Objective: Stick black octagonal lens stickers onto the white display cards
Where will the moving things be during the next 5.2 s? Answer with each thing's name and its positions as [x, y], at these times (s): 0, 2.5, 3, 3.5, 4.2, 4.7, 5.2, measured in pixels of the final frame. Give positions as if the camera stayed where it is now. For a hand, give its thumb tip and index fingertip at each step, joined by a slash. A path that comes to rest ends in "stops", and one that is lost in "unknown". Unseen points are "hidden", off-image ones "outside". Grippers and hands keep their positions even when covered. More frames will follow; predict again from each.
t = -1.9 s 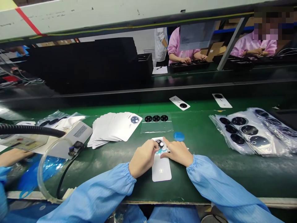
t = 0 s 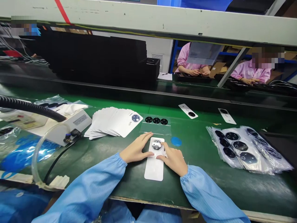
white display card: [155, 159] outside outside [153, 154] [151, 151] [151, 149] [151, 152]
left hand: [154, 155]/[155, 135] outside outside [154, 143]/[151, 133] [149, 137]/[146, 131] [149, 136]/[145, 130] [151, 141]/[151, 134]

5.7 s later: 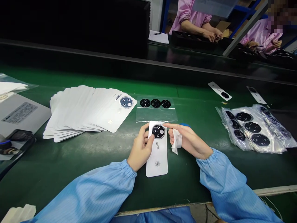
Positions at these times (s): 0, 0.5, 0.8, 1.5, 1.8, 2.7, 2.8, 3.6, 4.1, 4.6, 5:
white display card: [157, 149] [157, 149] [157, 149] [157, 149] [159, 152] [160, 158] [160, 159] [160, 158] [160, 158] [160, 154] [160, 155]
small white wiping cloth: [176, 141] [176, 138] [176, 140] [176, 138] [171, 141] [167, 141] [167, 142] [167, 143] [168, 141] [171, 144] [168, 144]
left hand: [156, 134]/[153, 124] [156, 135]/[153, 124] [156, 135]/[153, 124] [156, 135]/[154, 124] [157, 137]/[154, 125] [160, 144]/[158, 129] [160, 144]/[158, 129] [160, 145]/[158, 128] [160, 144]/[158, 128] [159, 141]/[156, 126] [158, 141]/[156, 127]
right hand: [175, 126]/[164, 124] [173, 131]/[171, 126] [171, 132]/[170, 132] [168, 134]/[168, 133] [165, 136]/[162, 135] [164, 139]/[161, 140] [163, 139]/[160, 141] [163, 140]/[162, 142] [165, 138]/[162, 141] [166, 141]/[164, 143] [164, 142]/[162, 144]

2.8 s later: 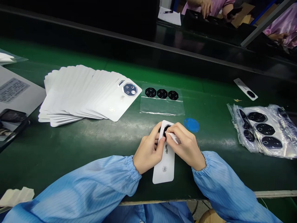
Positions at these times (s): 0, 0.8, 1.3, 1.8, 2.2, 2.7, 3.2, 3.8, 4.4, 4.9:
white display card: [164, 154] [165, 154] [165, 153] [165, 149] [165, 150] [164, 150] [165, 150] [171, 152] stops
small white wiping cloth: [174, 137] [174, 138] [175, 137] [178, 140] [174, 140] [174, 140] [174, 140] [195, 133] [193, 135] [193, 136]
left hand: [166, 139]/[165, 122] [165, 139]/[164, 121] [166, 138]/[164, 121] [165, 135]/[162, 119] [164, 135]/[162, 120] [164, 135]/[163, 120] [164, 135]/[163, 120] [166, 135]/[158, 116] [166, 138]/[154, 116] [165, 140]/[155, 116]
right hand: [170, 134]/[167, 136] [170, 135]/[168, 137] [172, 133]/[169, 136] [173, 136]/[170, 138] [171, 136]/[168, 139] [170, 136]/[168, 139] [170, 135]/[167, 138] [192, 121]/[194, 127] [189, 124]/[190, 129] [191, 125]/[192, 129]

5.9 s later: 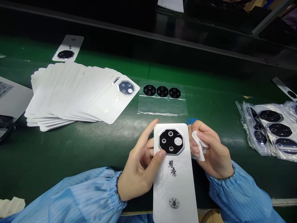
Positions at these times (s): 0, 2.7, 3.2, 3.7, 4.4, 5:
white display card: [174, 173] hidden hidden [166, 167] [168, 160] [169, 158]
black octagonal lens sticker: [149, 90] hidden hidden hidden [167, 139] [167, 138]
small white wiping cloth: [199, 146] hidden hidden hidden [182, 142] [182, 141]
left hand: [166, 150]/[155, 120] [135, 71]/[137, 69] [126, 85]/[129, 81] [156, 122]/[154, 110] [167, 147]/[171, 130] [164, 146]/[172, 130]

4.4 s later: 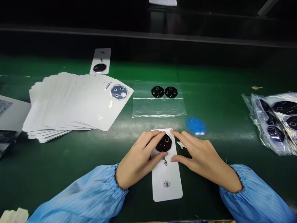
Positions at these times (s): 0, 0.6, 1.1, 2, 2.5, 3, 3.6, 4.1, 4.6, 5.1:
white display card: [166, 166] [167, 163] [167, 163] [167, 161] [168, 161] [168, 159] [167, 159] [162, 160] [158, 171] [156, 188]
black octagonal lens sticker: [163, 143] [168, 137] [168, 137] [169, 135] [169, 136] [171, 134] [167, 135] [160, 140] [154, 149] [155, 163]
small white wiping cloth: [181, 145] [181, 145] [180, 145] [179, 145] [180, 145] [179, 145] [180, 146] [179, 151] [183, 150] [188, 149]
left hand: [165, 152]/[167, 133] [161, 151]/[168, 133] [162, 151]/[167, 132] [162, 149]/[166, 134] [162, 147]/[169, 132] [162, 147]/[172, 131] [162, 148]/[171, 131] [165, 157]/[163, 128] [166, 157]/[164, 125] [159, 143]/[156, 132]
right hand: [171, 157]/[171, 131] [171, 157]/[171, 131] [171, 156]/[172, 131] [171, 156]/[171, 131] [171, 156]/[171, 131] [171, 156]/[171, 132] [171, 156]/[171, 131] [180, 154]/[162, 144] [169, 154]/[161, 137] [171, 145]/[172, 148]

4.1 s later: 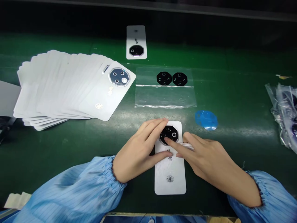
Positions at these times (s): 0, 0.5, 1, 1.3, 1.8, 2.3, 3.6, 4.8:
white display card: [170, 159] [165, 174] [167, 206] [163, 217] [212, 70] [238, 37] outside outside
white display card: [110, 90] [110, 90] [110, 90] [110, 90] [110, 90] [110, 88] [164, 153] [163, 155]
black octagonal lens sticker: [168, 135] [156, 160] hidden hidden [219, 13] [245, 6] hidden hidden
small white wiping cloth: [187, 147] [192, 147] [201, 147] [198, 150] [232, 111] hidden hidden hidden
clear bluish protective film: [119, 77] [119, 77] [119, 77] [119, 77] [119, 77] [120, 74] [166, 131] [165, 132]
left hand: [171, 152]/[170, 121] [172, 153]/[171, 118] [165, 138]/[162, 126] [162, 134]/[157, 140] [146, 114]/[154, 113] [123, 100]/[123, 91] [168, 134]/[166, 132] [167, 136]/[167, 137]
right hand: [187, 150]/[167, 138] [175, 150]/[167, 130] [180, 141]/[179, 144] [181, 141]/[182, 148] [216, 80]/[212, 89] [256, 34]/[257, 33] [170, 154]/[170, 128] [171, 153]/[172, 131]

